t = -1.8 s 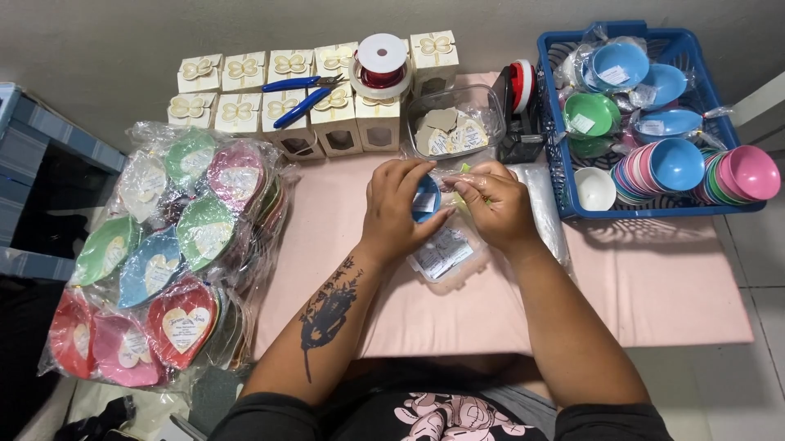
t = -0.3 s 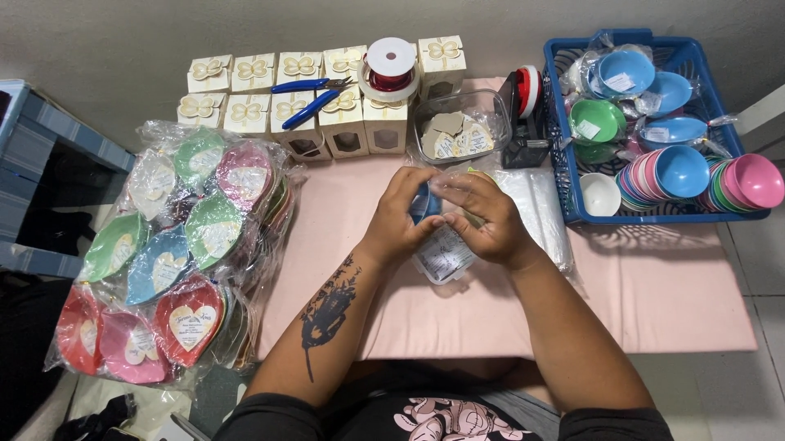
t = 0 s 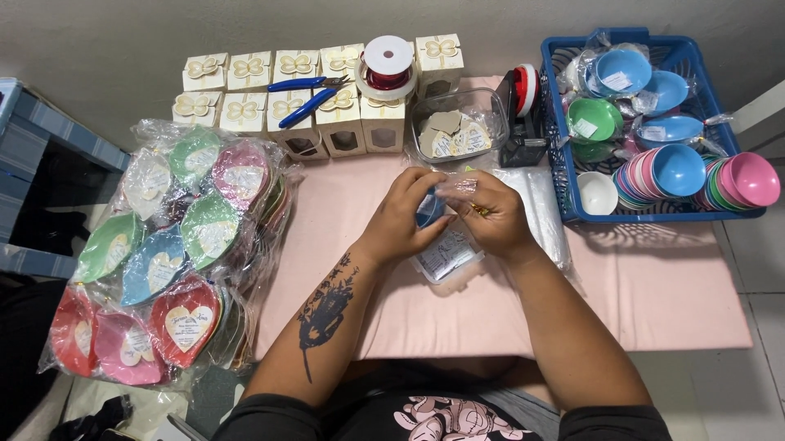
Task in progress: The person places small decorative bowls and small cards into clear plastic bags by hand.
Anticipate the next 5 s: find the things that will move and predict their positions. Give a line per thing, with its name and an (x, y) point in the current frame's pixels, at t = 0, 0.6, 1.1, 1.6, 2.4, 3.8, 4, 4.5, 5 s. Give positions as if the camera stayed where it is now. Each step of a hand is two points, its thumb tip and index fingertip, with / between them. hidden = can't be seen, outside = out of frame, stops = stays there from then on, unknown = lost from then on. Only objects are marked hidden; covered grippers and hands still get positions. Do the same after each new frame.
left hand: (450, 219)/(447, 177) (438, 204)/(441, 180) (443, 200)/(448, 174) (443, 204)/(448, 171) (434, 202)/(442, 169) (439, 205)/(441, 190) (440, 207)/(440, 192) stops
right hand: (444, 197)/(437, 194) (463, 186)/(470, 163) (440, 195)/(441, 191) (453, 195)/(449, 175) (441, 205)/(448, 186) (445, 201)/(441, 189) (450, 196)/(445, 192) (502, 174)/(481, 161) (442, 211)/(440, 191)

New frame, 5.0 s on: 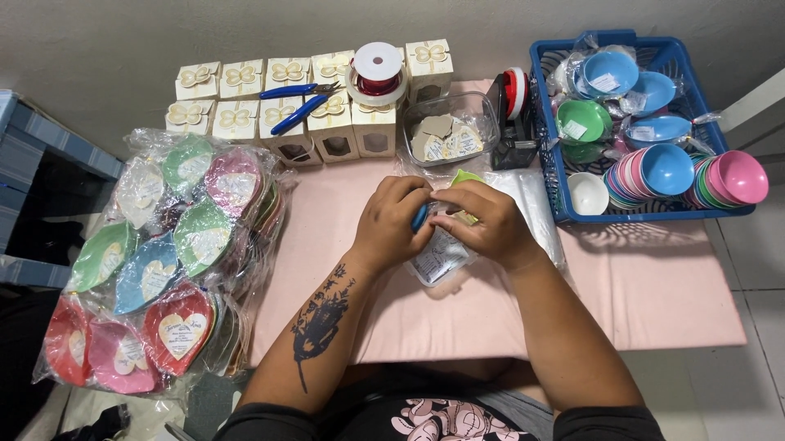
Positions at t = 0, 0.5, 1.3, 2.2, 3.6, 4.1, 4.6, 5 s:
small blue bowl with card in clear plastic bag: (421, 217) (426, 218) (422, 216) (421, 215) (415, 196) (408, 202) (410, 196) (420, 184)
left hand: (436, 214)/(432, 196) (440, 217)/(438, 198) (437, 216)/(437, 199) (441, 214)/(436, 192) (467, 302)/(478, 291) unknown
right hand: (434, 215)/(431, 196) (443, 202)/(441, 200) (440, 209)/(433, 201) (439, 201)/(439, 199) (447, 199)/(444, 195) (439, 203)/(436, 202) stops

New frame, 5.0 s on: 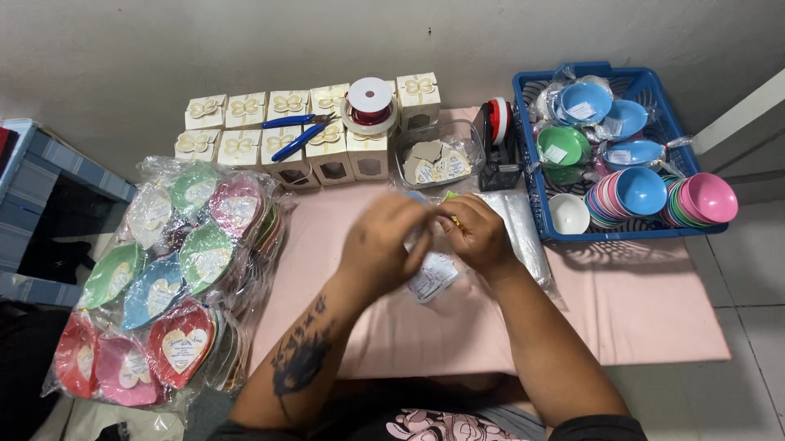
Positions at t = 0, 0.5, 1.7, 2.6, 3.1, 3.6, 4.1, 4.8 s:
small blue bowl with card in clear plastic bag: (416, 198) (408, 217) (406, 222) (414, 204) (415, 212) (415, 200) (410, 198) (413, 227)
left hand: (433, 229)/(436, 217) (415, 218)/(421, 198) (416, 223)/(425, 206) (434, 218)/(427, 211) (429, 215)/(426, 216) (425, 211)/(423, 214) (429, 211)/(425, 222) (432, 235)/(434, 204)
right hand: (435, 215)/(435, 212) (431, 220)/(429, 224) (426, 220)/(423, 224) (437, 211)/(435, 212) (434, 213)/(434, 218) (435, 211)/(436, 217) (438, 210)/(438, 210) (438, 222)/(433, 222)

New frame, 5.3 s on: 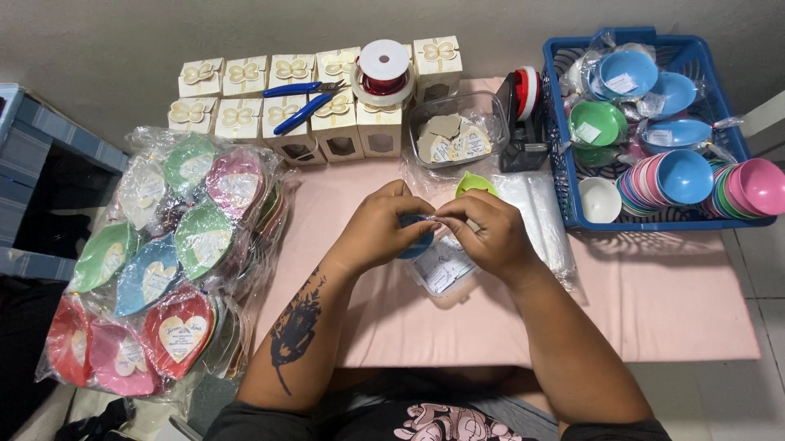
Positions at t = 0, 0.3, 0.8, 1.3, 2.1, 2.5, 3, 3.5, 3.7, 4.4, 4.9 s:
small blue bowl with card in clear plastic bag: (416, 238) (431, 230) (421, 245) (409, 249) (427, 236) (407, 239) (417, 239) (413, 217) (409, 214) (413, 216) (415, 219)
left hand: (432, 227)/(432, 215) (436, 221)/(445, 215) (438, 216)/(446, 220) (444, 233)/(448, 241) (445, 216)/(447, 214) (439, 214)/(442, 220) (442, 227)/(444, 220) (423, 194)/(424, 194) (419, 188)/(419, 190) (423, 192)/(422, 195) (424, 195)/(426, 199)
right hand: (442, 213)/(437, 212) (454, 208)/(445, 202) (469, 205)/(459, 177) (443, 223)/(438, 212) (468, 188)/(475, 233) (449, 210)/(445, 200) (449, 207)/(446, 209) (492, 163)/(488, 165) (473, 193)/(471, 188) (473, 199)/(470, 196) (471, 199)/(469, 194)

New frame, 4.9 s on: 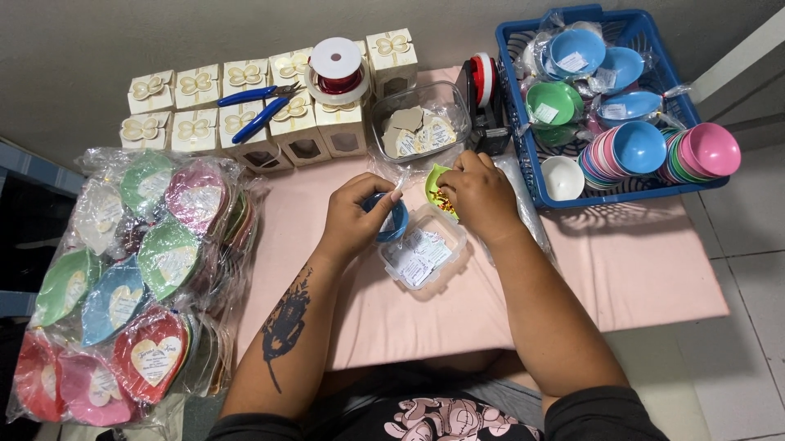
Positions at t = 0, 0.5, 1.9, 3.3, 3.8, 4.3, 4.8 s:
small blue bowl with card in clear plastic bag: (391, 218) (392, 219) (399, 228) (402, 227) (400, 232) (398, 236) (402, 220)
red twist tie: hidden hidden (418, 190) hidden hidden (410, 204) (412, 195)
left hand: (397, 193)/(399, 196) (397, 193)/(399, 196) (404, 199)/(410, 201) (395, 195)/(408, 201) (398, 195)/(405, 205) (402, 202)/(409, 214) (405, 202)/(407, 196)
right hand: (446, 192)/(443, 188) (449, 186)/(449, 182) (427, 187)/(426, 180) (413, 195)/(420, 198) (410, 207)/(410, 187) (412, 211)/(410, 197) (418, 196)/(420, 187)

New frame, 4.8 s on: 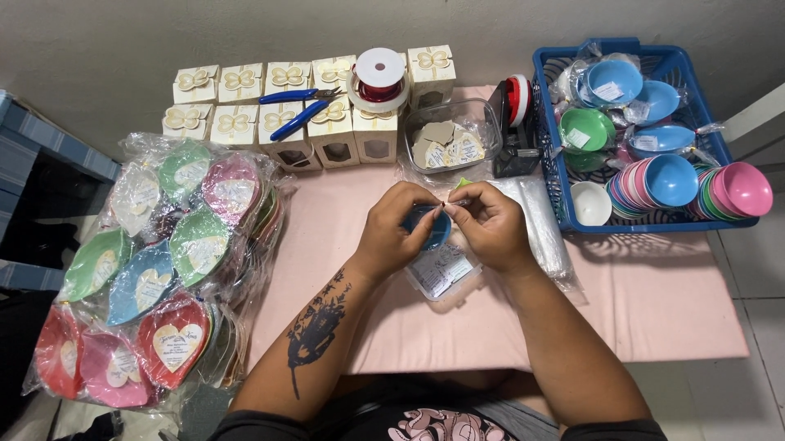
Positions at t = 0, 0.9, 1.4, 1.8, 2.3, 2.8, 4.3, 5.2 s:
small blue bowl with card in clear plastic bag: (430, 228) (431, 228) (434, 222) (431, 231) (423, 235) (419, 233) (420, 241) (438, 215)

